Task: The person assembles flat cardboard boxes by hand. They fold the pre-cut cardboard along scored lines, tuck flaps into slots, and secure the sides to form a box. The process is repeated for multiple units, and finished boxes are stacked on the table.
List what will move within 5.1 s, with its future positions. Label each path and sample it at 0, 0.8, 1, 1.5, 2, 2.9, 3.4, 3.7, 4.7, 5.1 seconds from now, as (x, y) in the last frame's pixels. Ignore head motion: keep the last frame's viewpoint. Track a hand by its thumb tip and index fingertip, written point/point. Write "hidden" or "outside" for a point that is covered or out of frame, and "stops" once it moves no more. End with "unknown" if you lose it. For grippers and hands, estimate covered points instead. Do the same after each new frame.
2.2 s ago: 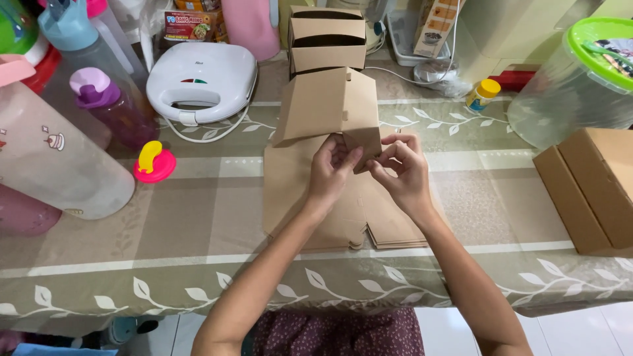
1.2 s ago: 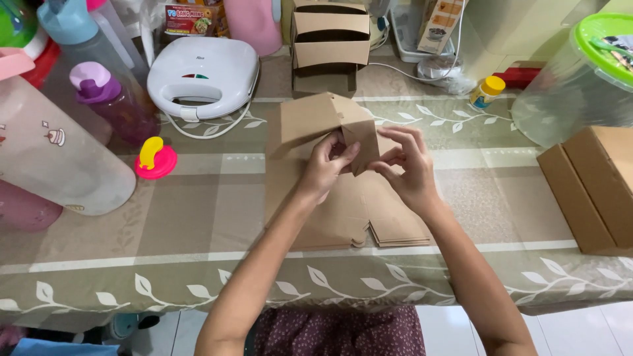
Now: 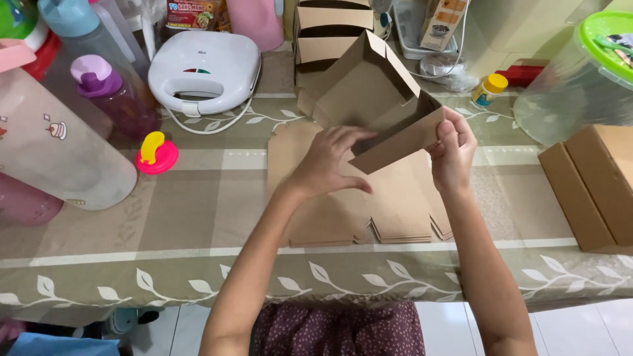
brown cardboard clamshell box: (371, 102) (329, 154) (344, 144) (353, 148) (339, 149) (332, 147) (328, 145) (336, 133) (344, 129) (346, 127)
left hand: (375, 193)/(373, 134) (377, 158)/(370, 153) (376, 155)/(366, 150) (379, 154)/(373, 153) (367, 147)/(364, 147) (367, 153)/(363, 153) (364, 155)/(356, 152) (353, 137)/(350, 139) (364, 141)/(357, 150) (365, 141)/(356, 154)
right hand: (445, 123)/(439, 110) (380, 147)/(383, 148) (385, 146)/(391, 145) (390, 138)/(397, 141) (381, 146)/(386, 146) (379, 150)/(376, 142) (377, 148)/(379, 139) (358, 165)/(371, 148) (367, 157)/(381, 158) (370, 155)/(382, 156)

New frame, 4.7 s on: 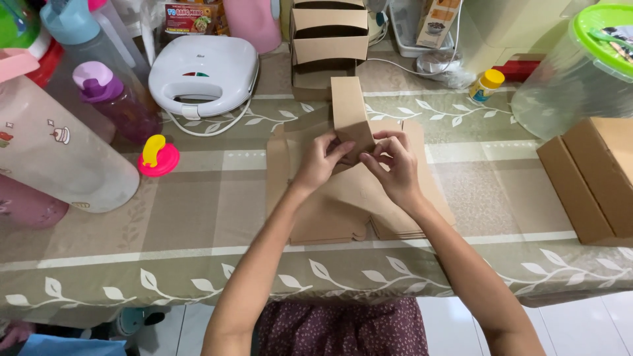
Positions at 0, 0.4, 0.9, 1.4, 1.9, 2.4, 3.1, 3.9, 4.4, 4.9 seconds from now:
brown cardboard clamshell box: (341, 129) (343, 127) (342, 128) (335, 140) (381, 122) (377, 129) stops
left hand: (361, 140)/(354, 149) (362, 140)/(354, 153) (365, 143)/(354, 153) (368, 162)/(361, 139) (348, 154)/(338, 134) (358, 148)/(351, 148) (361, 148)/(357, 145) (364, 156)/(363, 152) (363, 159)/(364, 153) (366, 164)/(367, 158)
right hand: (365, 155)/(379, 156) (367, 154)/(379, 154) (374, 151)/(378, 149) (362, 169)/(356, 134) (402, 145)/(434, 95) (376, 151)/(381, 126) (377, 156)/(376, 158) (375, 159)/(372, 161) (372, 161)/(371, 164) (369, 161)/(368, 165)

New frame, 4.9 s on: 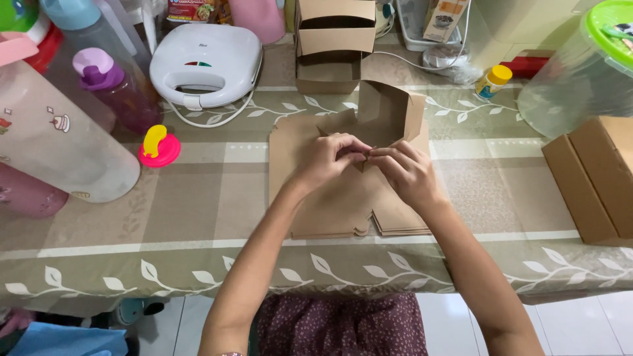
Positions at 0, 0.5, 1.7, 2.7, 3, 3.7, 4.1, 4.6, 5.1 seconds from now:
brown cardboard clamshell box: (378, 121) (364, 124) (365, 130) stops
left hand: (368, 160)/(370, 153) (346, 183)/(341, 167) (341, 175)/(342, 173) (359, 184)/(358, 167) (373, 176)/(370, 177) (364, 168)/(360, 177) (366, 174)/(361, 177) (366, 175)/(362, 181) (361, 175)/(354, 186)
right hand: (372, 157)/(370, 160) (343, 148)/(336, 150) (350, 169)/(344, 173) (382, 183)/(386, 172) (377, 174)/(382, 171) (376, 170)/(372, 165) (374, 173)/(370, 167) stops

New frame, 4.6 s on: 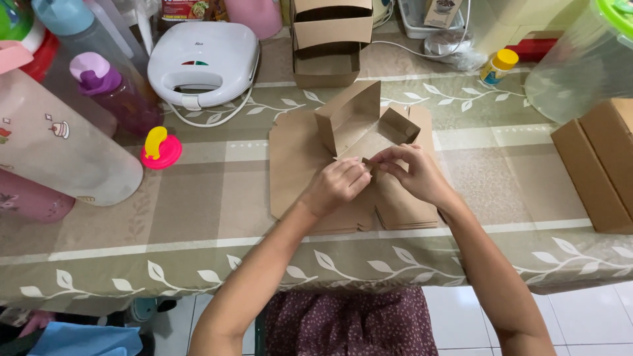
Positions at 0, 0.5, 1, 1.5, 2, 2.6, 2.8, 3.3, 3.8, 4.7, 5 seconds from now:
left hand: (369, 171)/(365, 176) (365, 170)/(358, 181) (366, 172)/(358, 182) (365, 172)/(359, 182) (361, 169)/(357, 178) (362, 167)/(359, 174) (364, 168)/(361, 176) (363, 169)/(359, 175) (364, 170)/(356, 178) (359, 182)/(367, 174) (359, 184)/(365, 176)
right hand: (378, 167)/(373, 163) (376, 169)/(372, 163) (374, 169)/(370, 165) (375, 169)/(370, 166) (373, 164)/(369, 167) (387, 171)/(379, 168) (381, 164)/(377, 161) (372, 165)/(370, 161) (369, 168)/(366, 166) (364, 180)/(368, 186) (372, 179)/(377, 183)

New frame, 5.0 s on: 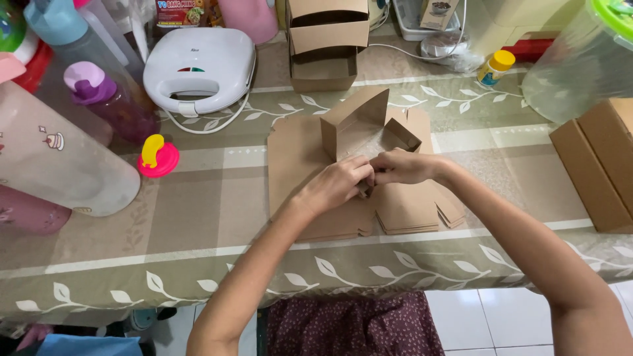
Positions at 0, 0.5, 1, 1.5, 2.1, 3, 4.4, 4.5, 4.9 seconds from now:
brown cardboard clamshell box: (366, 133) (359, 137) (314, 124) (382, 144) (401, 146) (392, 147) (312, 136) (308, 135) (317, 146)
stack of nested cardboard boxes: (326, 40) (326, 40) (326, 40) (326, 40) (326, 40) (326, 40) (352, 7) (347, 15) (302, 53)
left hand: (358, 188)/(364, 180) (374, 195)/(365, 185) (363, 138)/(354, 138) (354, 124)/(339, 114) (371, 151)/(363, 118) (358, 135)/(343, 133) (276, 124)/(279, 132) stops
right hand: (370, 183)/(376, 187) (369, 187)/(379, 184) (399, 146)/(415, 117) (410, 131)/(410, 127) (429, 129)/(428, 124) (420, 144)/(438, 118) (381, 63)/(385, 66) (381, 71)/(386, 74) (350, 113)/(353, 120)

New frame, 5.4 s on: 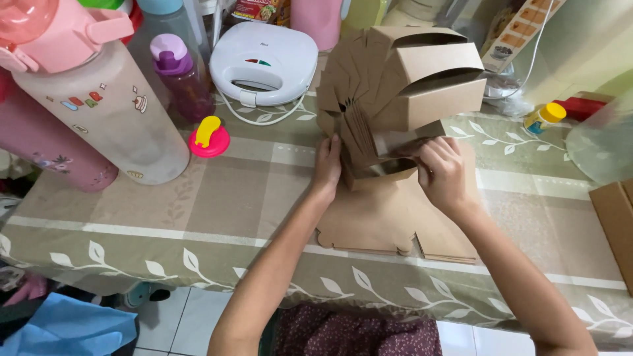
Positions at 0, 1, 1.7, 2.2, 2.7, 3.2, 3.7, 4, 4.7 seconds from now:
brown cardboard clamshell box: (374, 173) (360, 184) (383, 180) (387, 183) (420, 196) (579, 197) (584, 203) (590, 191) (575, 189)
stack of nested cardboard boxes: (398, 97) (403, 124) (407, 125) (409, 123) (454, 130) outside outside (632, 140) (613, 139)
left hand: (335, 134)/(334, 136) (336, 135)/(337, 137) (344, 127)/(334, 127) (374, 169)/(344, 131) (396, 176)/(377, 135) (561, 154)/(531, 131) (558, 174)/(524, 155) (570, 170)/(532, 149) (351, 142)/(333, 121)
right hand: (415, 152)/(417, 161) (399, 184)/(401, 188) (437, 163)/(445, 156) (433, 159)/(419, 147) (492, 159)/(470, 150) outside/(611, 175) (626, 183)/(613, 175) (614, 192)/outside (451, 167)/(463, 147)

